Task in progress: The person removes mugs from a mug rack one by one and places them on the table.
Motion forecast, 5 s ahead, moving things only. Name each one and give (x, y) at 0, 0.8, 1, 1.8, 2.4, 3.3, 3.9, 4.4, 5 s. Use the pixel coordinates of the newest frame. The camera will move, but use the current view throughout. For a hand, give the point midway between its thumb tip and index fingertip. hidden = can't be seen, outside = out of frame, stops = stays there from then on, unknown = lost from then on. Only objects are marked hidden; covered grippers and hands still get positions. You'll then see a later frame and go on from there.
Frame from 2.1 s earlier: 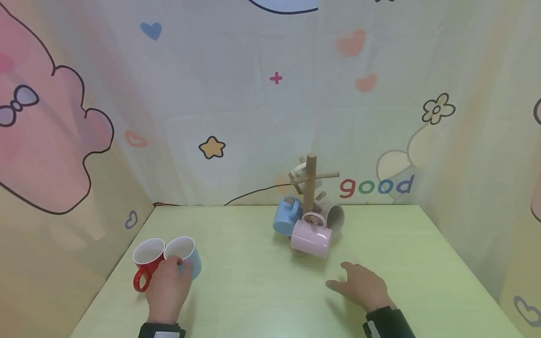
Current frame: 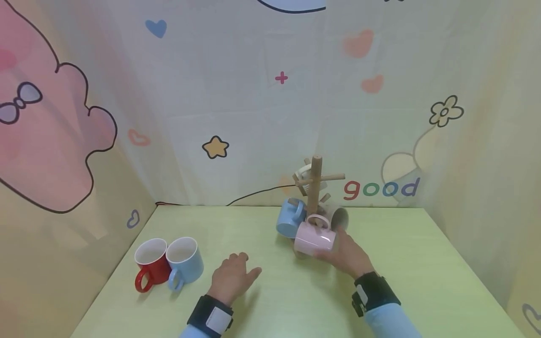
pink mug: (314, 238) (313, 238) (312, 238) (311, 239) (312, 240) (309, 241) (304, 241) (301, 243) (297, 245)
left hand: (258, 258) (260, 261) (261, 262) (262, 263) (262, 263) (264, 263) (265, 259) (267, 253) (271, 245)
right hand: (322, 236) (321, 238) (320, 238) (320, 238) (319, 240) (318, 241) (312, 242) (308, 243) (305, 244)

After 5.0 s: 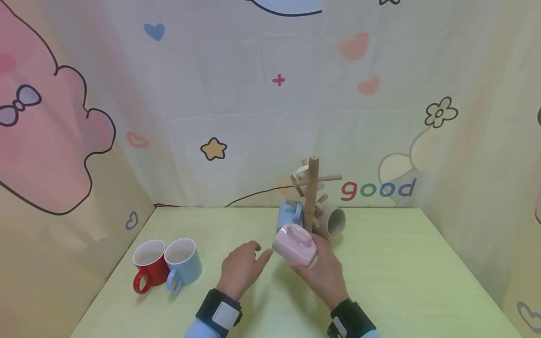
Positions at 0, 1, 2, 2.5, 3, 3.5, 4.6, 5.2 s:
pink mug: (295, 245) (288, 251) (282, 252) (281, 252) (281, 249) (262, 249) (246, 234) (235, 235)
left hand: (269, 246) (276, 241) (273, 249) (271, 247) (270, 244) (258, 243) (246, 242) (236, 245)
right hand: (303, 244) (296, 250) (292, 254) (289, 255) (288, 256) (298, 248) (320, 277) (322, 281)

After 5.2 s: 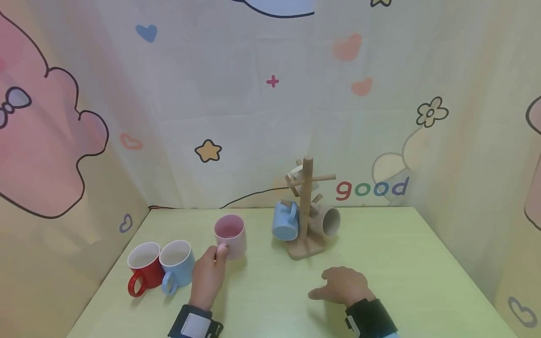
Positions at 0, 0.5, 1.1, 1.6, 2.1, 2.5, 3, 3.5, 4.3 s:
pink mug: (230, 237) (223, 242) (217, 250) (212, 256) (209, 261) stops
left hand: (231, 246) (225, 251) (219, 259) (215, 266) (211, 271) (210, 269) (205, 263) (248, 261) (263, 265)
right hand: (318, 281) (318, 278) (316, 278) (316, 278) (315, 278) (316, 278) (316, 275) (318, 264) (309, 228)

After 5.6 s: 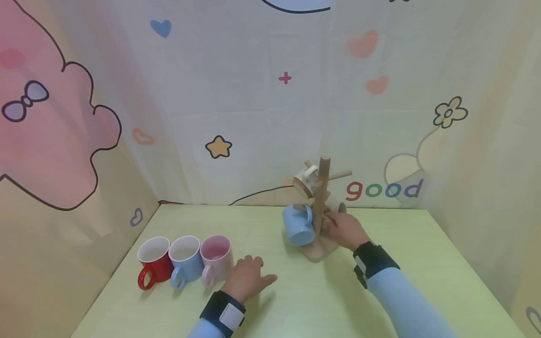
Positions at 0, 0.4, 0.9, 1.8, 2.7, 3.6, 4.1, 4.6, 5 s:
white ribbed mug: (306, 181) (303, 183) (301, 185) (301, 186) (301, 186) (294, 191) (294, 194) (297, 197) (299, 199)
right hand: (324, 218) (327, 215) (329, 213) (325, 192) (324, 191) (325, 182) stops

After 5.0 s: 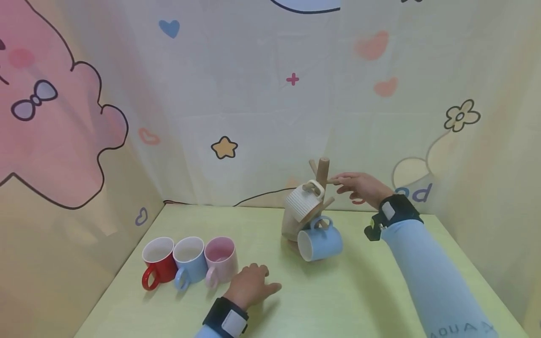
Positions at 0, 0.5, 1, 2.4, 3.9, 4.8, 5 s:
white ribbed mug: (305, 202) (307, 203) (307, 203) (315, 205) stops
left hand: (277, 274) (277, 275) (277, 275) (277, 275) (278, 252) (285, 229) (289, 221)
right hand: (333, 180) (333, 180) (334, 180) (336, 178) (349, 206) (334, 272) (333, 275)

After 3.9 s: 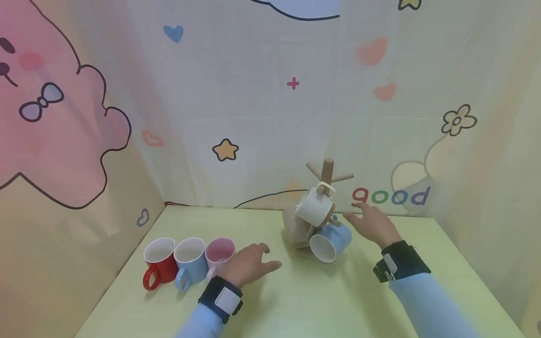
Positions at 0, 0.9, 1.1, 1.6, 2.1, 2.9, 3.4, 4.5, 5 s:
white ribbed mug: (315, 207) (315, 207) (315, 207) (315, 207) (317, 208) (316, 208) (314, 207) (304, 208) (296, 220)
left hand: (279, 253) (285, 230) (289, 222) (301, 203) (310, 196) (315, 200) (316, 200) (303, 197) (297, 209)
right hand: (348, 207) (334, 273) (332, 276) (330, 278) (332, 281) (333, 285) (331, 286) (332, 284) (331, 280)

